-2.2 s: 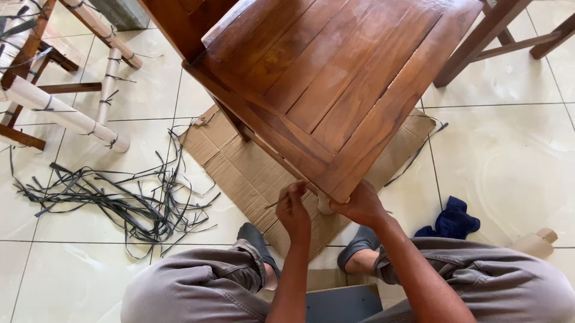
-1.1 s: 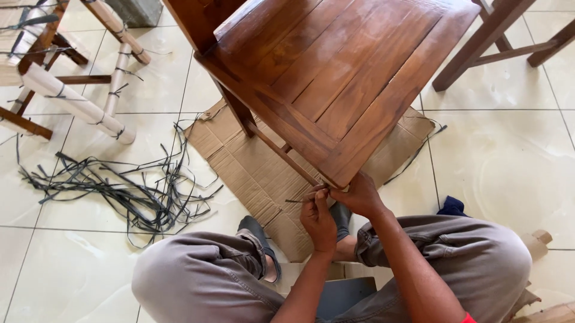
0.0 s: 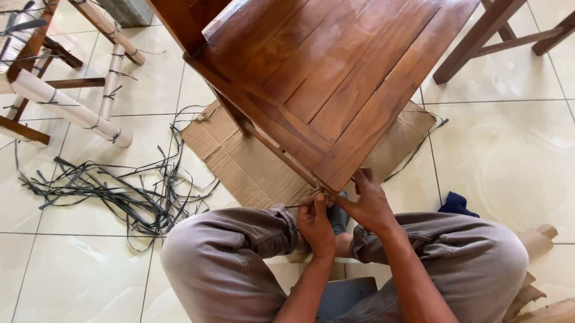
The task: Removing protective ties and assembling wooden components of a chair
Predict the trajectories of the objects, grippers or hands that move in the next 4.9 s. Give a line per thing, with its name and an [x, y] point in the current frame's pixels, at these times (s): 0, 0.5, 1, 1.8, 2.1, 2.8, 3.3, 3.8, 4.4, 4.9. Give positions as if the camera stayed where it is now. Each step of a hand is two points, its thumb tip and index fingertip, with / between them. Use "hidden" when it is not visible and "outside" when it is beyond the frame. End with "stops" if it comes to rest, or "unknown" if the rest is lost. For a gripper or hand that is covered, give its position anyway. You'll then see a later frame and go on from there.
short black tie strip: [307, 203] [335, 193] [333, 196] [332, 192] stops
left hand: [319, 194]/[319, 194] [323, 198]/[327, 198] [335, 202]/[338, 203] [332, 203]/[338, 200] [325, 203]/[326, 195] [324, 205]/[326, 198] [327, 208]/[327, 201] [323, 206]/[326, 200] [313, 195]/[321, 194] [323, 193]/[325, 193]
right hand: [334, 193]/[347, 168] [350, 193]/[347, 195] [337, 223]/[336, 216] [334, 192]/[340, 196] [336, 192]/[338, 187] [336, 198]/[329, 193] [334, 203]/[330, 193] [335, 202]/[334, 195] [335, 202]/[335, 197] [340, 199]/[342, 197]

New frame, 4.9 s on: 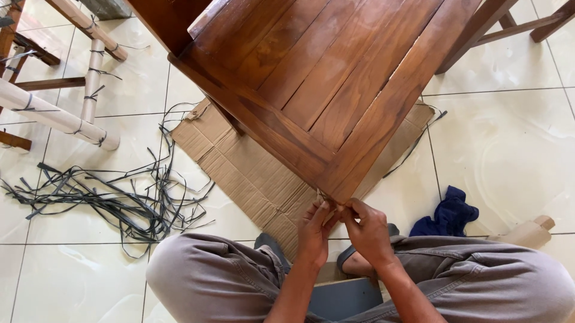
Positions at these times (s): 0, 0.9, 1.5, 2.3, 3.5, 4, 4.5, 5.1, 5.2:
left hand: [325, 205]/[327, 205] [332, 214]/[331, 204] [327, 209]/[328, 207] [322, 209]/[327, 207] [329, 214]/[333, 211] [319, 193]/[326, 198] [329, 197]/[330, 200] stops
right hand: [343, 212]/[344, 209] [339, 213]/[338, 207] [344, 210]/[342, 204] [360, 199]/[361, 204] [344, 207]/[338, 200] [341, 201]/[337, 204] [342, 202]/[335, 203] [343, 200]/[346, 200] [344, 200]/[350, 200]

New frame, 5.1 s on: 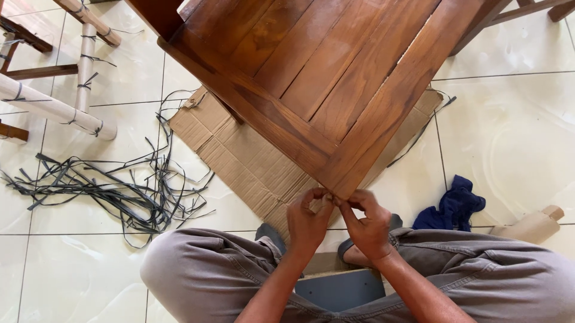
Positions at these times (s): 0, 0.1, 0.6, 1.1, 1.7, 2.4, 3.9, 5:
short black tie strip: [333, 198] [334, 197] [334, 196] [335, 198] [335, 196] [335, 193] [345, 199] hidden
long black tie strip: [421, 133] [421, 133] [421, 133] [421, 133] [421, 133] [421, 133] [421, 133] [410, 138]
left hand: [327, 197]/[328, 196] [326, 198]/[330, 196] [325, 196]/[330, 194] [327, 197]/[331, 198] [329, 197]/[330, 194] [322, 189]/[325, 186] [323, 194]/[317, 182] [342, 198]/[320, 177]
right hand: [343, 198]/[347, 199] [344, 198]/[351, 199] [341, 198]/[340, 203] [337, 198]/[338, 200] [338, 198]/[336, 199] [351, 198]/[353, 198] [366, 179]/[363, 179] [379, 172]/[394, 166]

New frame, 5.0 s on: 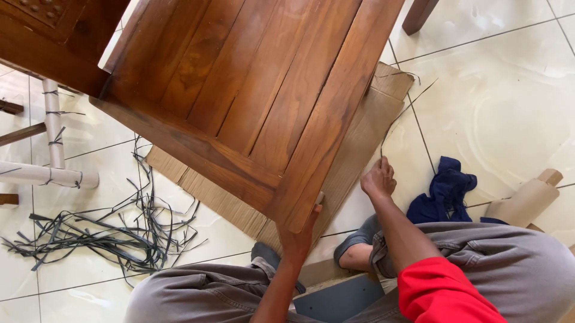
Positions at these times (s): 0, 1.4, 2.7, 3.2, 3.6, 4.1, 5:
long black tie strip: [388, 131] [306, 210] [293, 208] [295, 212] [292, 223] stops
left hand: [321, 211]/[297, 192] [316, 213]/[316, 214] [283, 193]/[284, 191] [290, 206]/[290, 206] [300, 215]/[298, 215] [296, 214]/[295, 213] [306, 212]/[305, 216]
right hand: [364, 170]/[379, 160] [328, 204]/[325, 211] [323, 191]/[324, 189] [325, 195]/[322, 194] [316, 208]/[314, 206] [317, 205]/[316, 204] [309, 225]/[303, 226]

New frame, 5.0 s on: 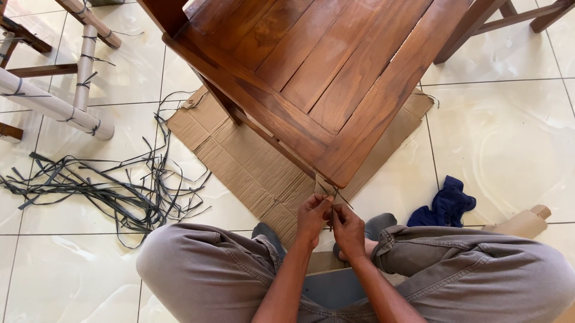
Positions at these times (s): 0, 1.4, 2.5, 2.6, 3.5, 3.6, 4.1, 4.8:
left hand: [331, 199]/[330, 202] [326, 201]/[326, 202] [320, 203]/[318, 202] [321, 200]/[320, 200] [323, 194]/[324, 198] [323, 194]/[324, 198] [324, 198]/[322, 195] [317, 186]/[317, 192]
right hand: [332, 211]/[327, 211] [329, 201]/[327, 194] [331, 203]/[322, 198] [331, 203]/[322, 199] [332, 198]/[333, 194] [334, 198]/[332, 194] [333, 201]/[327, 198] [345, 194]/[347, 189]

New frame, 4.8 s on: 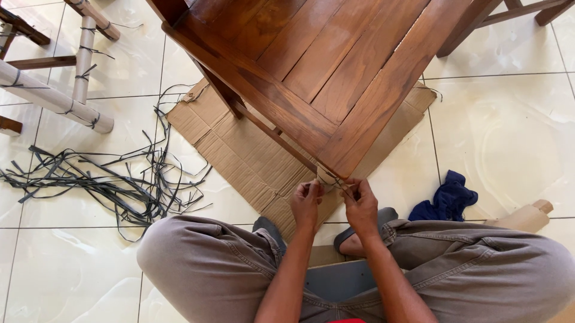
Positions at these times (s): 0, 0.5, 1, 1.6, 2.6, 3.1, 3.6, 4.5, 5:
left hand: [318, 181]/[318, 187] [310, 182]/[316, 182] [320, 186]/[326, 197] [313, 183]/[319, 193] [300, 172]/[307, 180] [311, 181]/[317, 194] [316, 183]/[326, 192] [324, 186]/[323, 188] [322, 186]/[323, 184]
right hand: [345, 189]/[348, 183] [344, 190]/[343, 186] [344, 188]/[341, 191] [338, 191]/[334, 194] [344, 185]/[347, 190] [336, 190]/[331, 185] [331, 190]/[328, 189] [334, 190]/[327, 184] [334, 189]/[336, 187]

